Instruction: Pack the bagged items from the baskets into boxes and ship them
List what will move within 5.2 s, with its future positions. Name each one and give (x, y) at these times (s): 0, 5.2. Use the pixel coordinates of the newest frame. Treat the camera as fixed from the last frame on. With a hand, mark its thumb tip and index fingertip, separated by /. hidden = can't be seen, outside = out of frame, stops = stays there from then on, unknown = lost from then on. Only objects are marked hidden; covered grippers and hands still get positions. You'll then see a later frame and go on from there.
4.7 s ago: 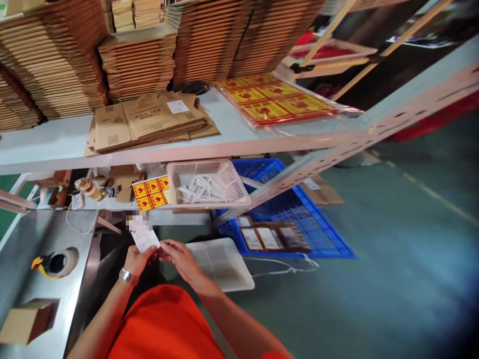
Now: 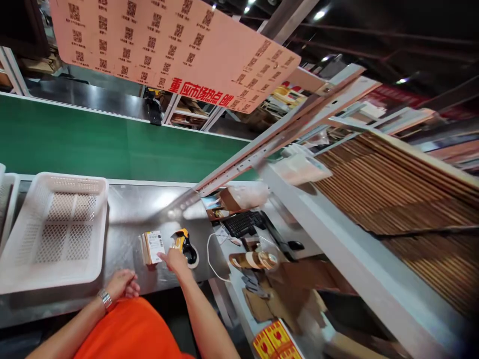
left hand: (140, 268)/(134, 279) (48, 228)/(51, 219)
right hand: (160, 254)/(167, 259) (176, 256)/(176, 250)

